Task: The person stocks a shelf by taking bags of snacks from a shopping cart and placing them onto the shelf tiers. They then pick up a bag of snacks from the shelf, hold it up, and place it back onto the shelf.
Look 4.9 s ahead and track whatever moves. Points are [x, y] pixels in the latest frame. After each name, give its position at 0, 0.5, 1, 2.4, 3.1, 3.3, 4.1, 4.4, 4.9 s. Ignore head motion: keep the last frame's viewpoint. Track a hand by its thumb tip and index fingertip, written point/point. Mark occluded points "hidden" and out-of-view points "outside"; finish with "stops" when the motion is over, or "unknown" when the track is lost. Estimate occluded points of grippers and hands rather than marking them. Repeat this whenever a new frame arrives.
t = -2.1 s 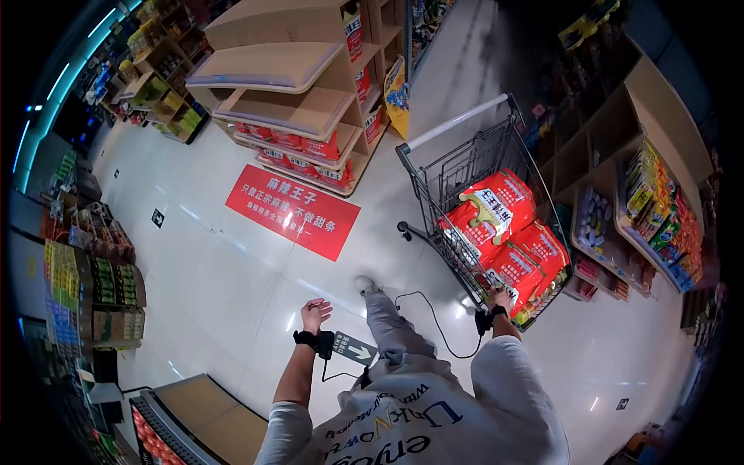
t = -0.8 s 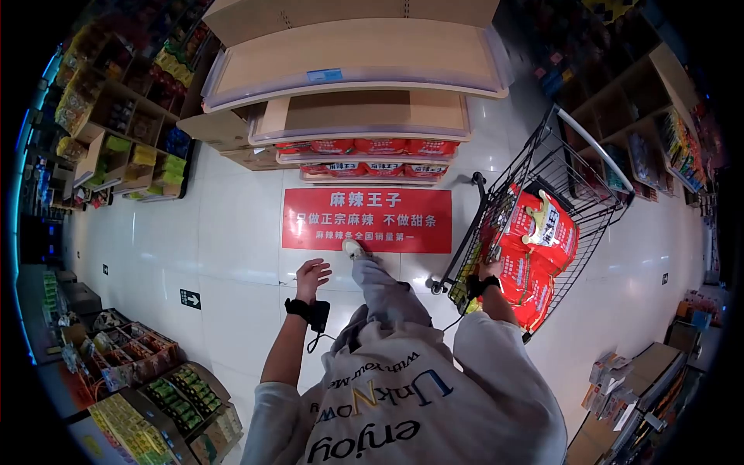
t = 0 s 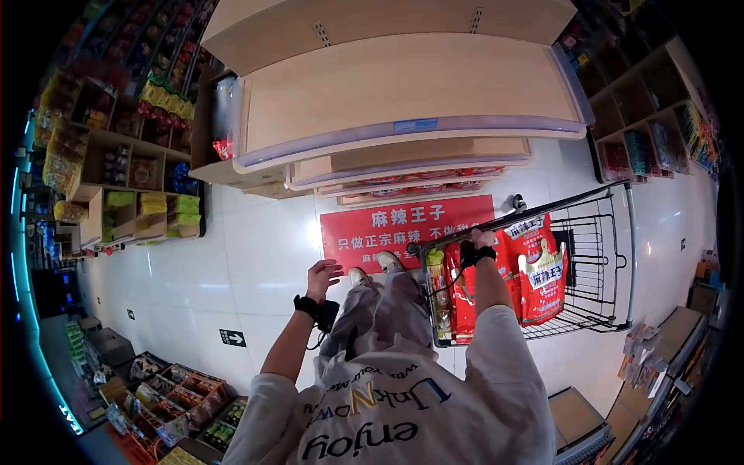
red crown-topped snack bag: [470, 285] [468, 263] [470, 268] [412, 219] [274, 131] [272, 100] [280, 46] stops
left hand: [331, 263]/[335, 259] [325, 261]/[329, 259] [377, 270]/[380, 267] [341, 223]/[344, 228] [224, 159]/[230, 158] [223, 132]/[226, 129] [243, 77]/[244, 74] [242, 90]/[232, 81] [259, 203]/[254, 188]
right hand: [473, 227]/[474, 231] [452, 278]/[474, 266] [464, 279]/[468, 280] [456, 245]/[455, 245] [347, 155]/[351, 151] [336, 107]/[339, 106] [322, 32]/[323, 33] [321, 39]/[329, 25] [345, 196]/[344, 177]

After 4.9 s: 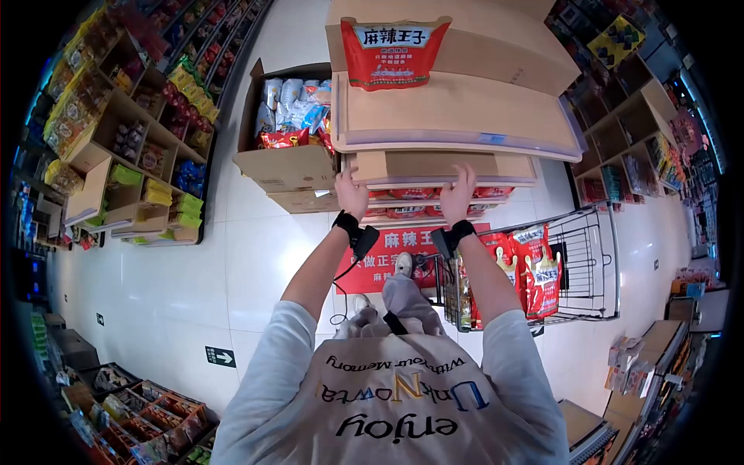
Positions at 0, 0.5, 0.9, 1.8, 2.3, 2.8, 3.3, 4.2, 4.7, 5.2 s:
red crown-topped snack bag: [500, 273] [500, 273] [500, 273] [504, 281] [513, 269] [538, 216] [565, 179] [533, 86] [507, 71] [519, 86]
left hand: [359, 182]/[355, 166] [390, 241]/[392, 234] [457, 269]/[457, 269] [482, 291]/[478, 290] [485, 273]/[482, 275] [500, 208]/[498, 207] [521, 154]/[518, 152] [481, 78]/[475, 80] [460, 76]/[453, 72] [508, 131]/[503, 126]
right hand: [451, 180]/[455, 165] [481, 258]/[483, 249] [518, 294]/[516, 290] [513, 291]/[514, 289] [523, 281]/[524, 280] [554, 230]/[553, 227] [588, 199]/[584, 193] [555, 101]/[553, 103] [531, 89]/[532, 80] [561, 150]/[563, 133]

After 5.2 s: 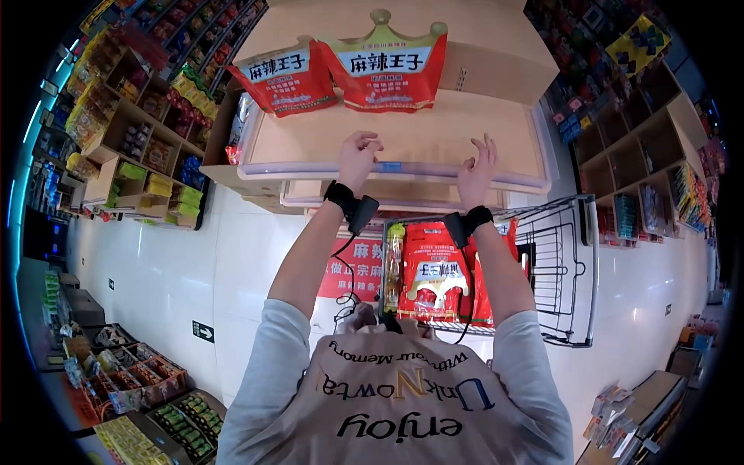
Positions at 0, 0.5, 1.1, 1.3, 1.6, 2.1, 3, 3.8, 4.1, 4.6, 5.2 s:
red crown-topped snack bag: [434, 265] [435, 260] [441, 254] [441, 249] [446, 246] [418, 226] [366, 232] [397, 208] [421, 202] [511, 111] [497, 81]
left hand: [377, 142]/[376, 137] [408, 280]/[403, 271] [412, 268]/[413, 251] [415, 263]/[422, 247] [425, 237]/[424, 233] [392, 211]/[395, 215] [329, 264]/[331, 264] [335, 228]/[340, 229] [358, 219]/[362, 218] [450, 127]/[445, 130] [452, 96]/[447, 94]
right hand: [475, 161]/[476, 138] [450, 290]/[448, 289] [465, 274]/[464, 271] [468, 267]/[468, 262] [474, 273]/[467, 266] [445, 247]/[451, 231] [423, 246]/[424, 245] [458, 234]/[458, 236] [475, 232]/[476, 234] [549, 139]/[546, 138] [532, 103]/[532, 101]

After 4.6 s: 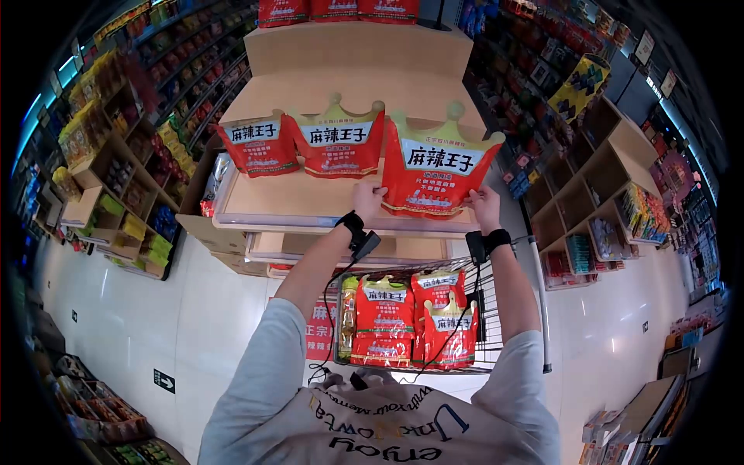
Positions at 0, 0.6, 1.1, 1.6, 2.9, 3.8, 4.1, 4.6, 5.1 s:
red crown-topped snack bag: [435, 170] [430, 148] stops
red crown-topped snack bag: [450, 334] [450, 334] [450, 334] [452, 330] [425, 308] [299, 217] [281, 210] [242, 178] [251, 159]
left hand: [385, 187]/[381, 190] [392, 163]/[389, 162] [401, 185]/[401, 179] [418, 306]/[418, 306] [393, 317]/[389, 316] [254, 233]/[260, 232] [239, 228]/[245, 227] [209, 201]/[210, 204] [216, 175]/[216, 178]
right hand: [471, 189]/[470, 188] [463, 163]/[463, 161] [484, 193]/[483, 186] [469, 325]/[469, 322] [456, 318]/[454, 321] [349, 239]/[348, 238] [330, 226]/[330, 229] [282, 190]/[285, 192] [282, 165]/[284, 166]

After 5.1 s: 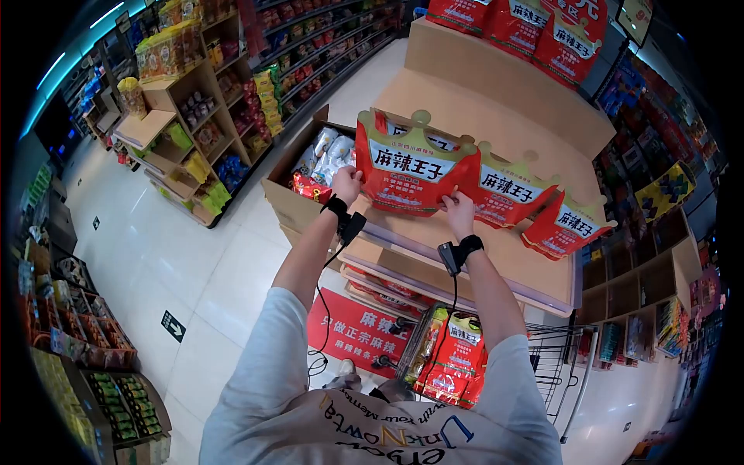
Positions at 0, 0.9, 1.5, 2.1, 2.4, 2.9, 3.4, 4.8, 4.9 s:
red crown-topped snack bag: [460, 344] [460, 344] [461, 342] [459, 345] [463, 346] [423, 330] [307, 305] [296, 307] [313, 294]
left hand: [359, 170]/[356, 173] [388, 229]/[388, 226] [433, 361]/[432, 357] [440, 354]/[433, 346] [442, 359]/[437, 351] [391, 344]/[390, 345] [267, 336]/[273, 335] [259, 330]/[263, 329] [271, 320]/[273, 319]
right hand: [445, 194]/[445, 195] [471, 254]/[469, 250] [478, 364]/[477, 364] [476, 355]/[478, 356] [480, 359]/[481, 361] [457, 333]/[454, 334] [361, 301]/[359, 303] [352, 289]/[351, 290] [370, 278]/[371, 278]

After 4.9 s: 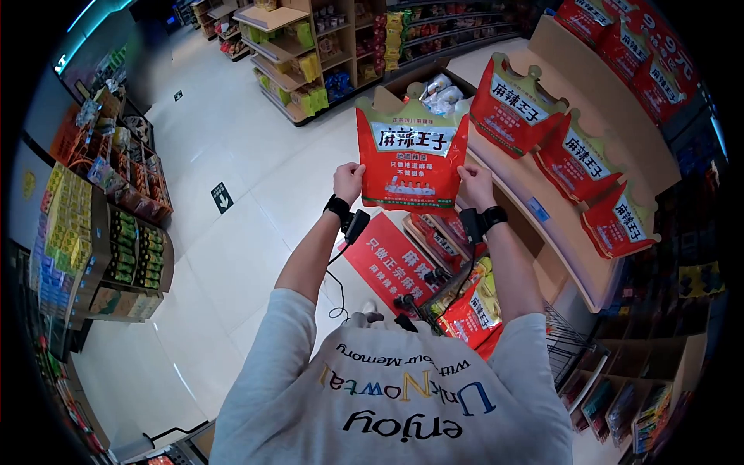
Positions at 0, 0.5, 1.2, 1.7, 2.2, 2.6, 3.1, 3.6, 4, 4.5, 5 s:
red crown-topped snack bag: [412, 155] [568, 152] [578, 174] [579, 185] stops
red crown-topped snack bag: [472, 315] [472, 315] [472, 315] [472, 315] [475, 317] [477, 319] [480, 309] [467, 278] [458, 278] [451, 274] [446, 272]
left hand: [363, 162]/[363, 166] [519, 135]/[515, 137] [541, 164]/[538, 152] [504, 253]/[503, 253] [457, 311]/[452, 302] [455, 311]/[454, 308] [442, 314]/[445, 309] [412, 297]/[413, 293] [395, 299]/[398, 294] [388, 294]/[392, 289] [385, 293]/[389, 289]
right hand: [463, 164]/[462, 165] [588, 181]/[585, 180] [590, 207]/[591, 205] [551, 273]/[551, 271] [475, 342]/[475, 341] [479, 343]/[479, 344] [497, 320]/[495, 320] [512, 270]/[506, 267] [507, 264]/[501, 261] [503, 261]/[498, 258] [496, 261]/[492, 257]

